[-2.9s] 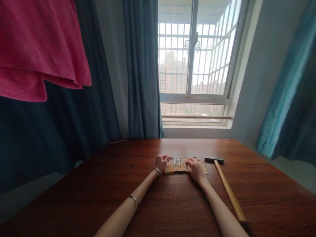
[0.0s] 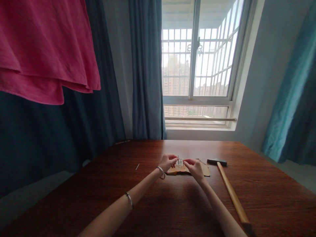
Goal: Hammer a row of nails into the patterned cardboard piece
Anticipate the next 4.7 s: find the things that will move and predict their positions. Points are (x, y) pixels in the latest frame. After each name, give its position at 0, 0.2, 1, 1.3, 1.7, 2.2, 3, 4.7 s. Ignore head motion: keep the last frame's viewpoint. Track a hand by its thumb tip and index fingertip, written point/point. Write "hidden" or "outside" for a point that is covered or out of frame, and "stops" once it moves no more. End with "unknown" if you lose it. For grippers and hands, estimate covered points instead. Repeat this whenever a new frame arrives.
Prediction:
small metal nail: (178, 159) (179, 158) (182, 160) (190, 159) (189, 159) (185, 158) (182, 160) (183, 162)
left hand: (179, 159)/(178, 161) (181, 158)/(180, 160) (182, 159)/(183, 159) (172, 150)/(174, 149) (176, 151)/(177, 152) (178, 152)/(178, 154) (182, 158)/(182, 157) (184, 161)/(184, 161)
right hand: (184, 161)/(182, 162) (184, 162)/(183, 163) (184, 162)/(183, 161) (190, 159)/(188, 162) (189, 160)/(189, 160) (185, 159)/(184, 159) (184, 161)/(183, 161) (197, 159)/(193, 157)

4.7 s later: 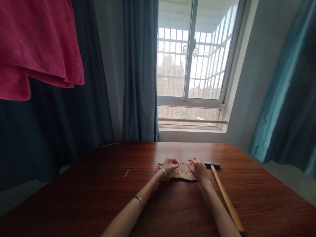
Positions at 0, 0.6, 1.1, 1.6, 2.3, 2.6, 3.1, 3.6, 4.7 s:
wooden-handled hammer: (224, 193) (220, 194) (216, 178) (207, 186) (201, 187) (205, 193) (201, 192) (199, 186) (198, 188)
right hand: (192, 164)/(188, 161) (212, 177)/(216, 176) (206, 165)/(209, 168) (195, 167)/(193, 168) (192, 166)/(190, 166) (194, 168)/(191, 170) (191, 173)/(193, 175) (189, 168)/(189, 170) (188, 168)/(190, 175)

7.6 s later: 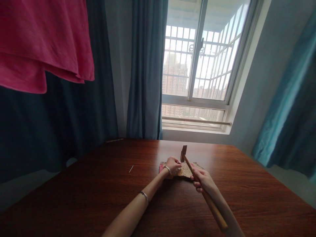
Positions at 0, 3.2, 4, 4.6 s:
wooden-handled hammer: (201, 186) hidden (201, 188) (214, 186)
left hand: (181, 166)/(181, 166) (179, 166)/(178, 168) (179, 168)/(179, 164) (170, 165)/(168, 158)

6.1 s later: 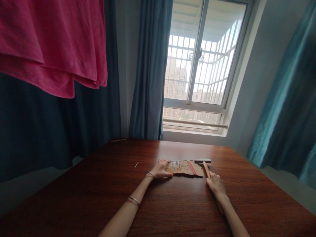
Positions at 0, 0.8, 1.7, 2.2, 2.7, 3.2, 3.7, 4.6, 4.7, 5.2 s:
wooden-handled hammer: (211, 180) (210, 181) (212, 187) stops
small metal nail: (136, 165) (136, 165) (136, 165) (141, 162) (146, 159) (151, 156) (177, 165) (179, 167) stops
left hand: (172, 177)/(171, 162) (171, 175)/(171, 162) (170, 171)/(167, 158) (138, 165)/(137, 163) (137, 165)/(135, 163) (151, 156)/(151, 156) (177, 166)/(177, 166) (179, 168)/(179, 170) stops
right hand: (209, 178)/(208, 176) (206, 175)/(203, 167) (192, 170)/(189, 170) (193, 170)/(190, 171) (193, 170)/(190, 171) (192, 170)/(189, 171) (185, 168)/(181, 166) (180, 169)/(179, 168) stops

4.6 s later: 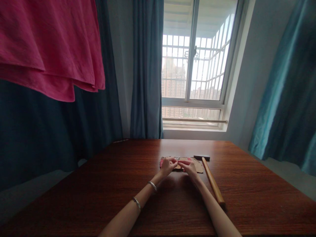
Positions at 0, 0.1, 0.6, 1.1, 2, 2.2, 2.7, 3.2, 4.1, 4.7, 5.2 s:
small metal nail: (178, 161) (178, 161) (179, 161) (185, 179) (180, 173) (179, 172) (183, 156) (185, 153) (181, 156) stops
left hand: (178, 163)/(178, 164) (178, 162)/(178, 163) (178, 162)/(178, 162) (174, 158)/(174, 159) (174, 158)/(173, 160) (174, 158)/(173, 160) (174, 158)/(174, 159) (173, 156)/(173, 158) (178, 151)/(179, 152) (175, 154)/(175, 156) (175, 153)/(173, 157)
right hand: (179, 163)/(178, 162) (180, 163)/(178, 161) (180, 162)/(180, 162) (183, 162)/(183, 164) (185, 183)/(181, 180) (181, 175)/(179, 175) (185, 157)/(182, 154) (185, 155)/(183, 155) (181, 156)/(180, 156) stops

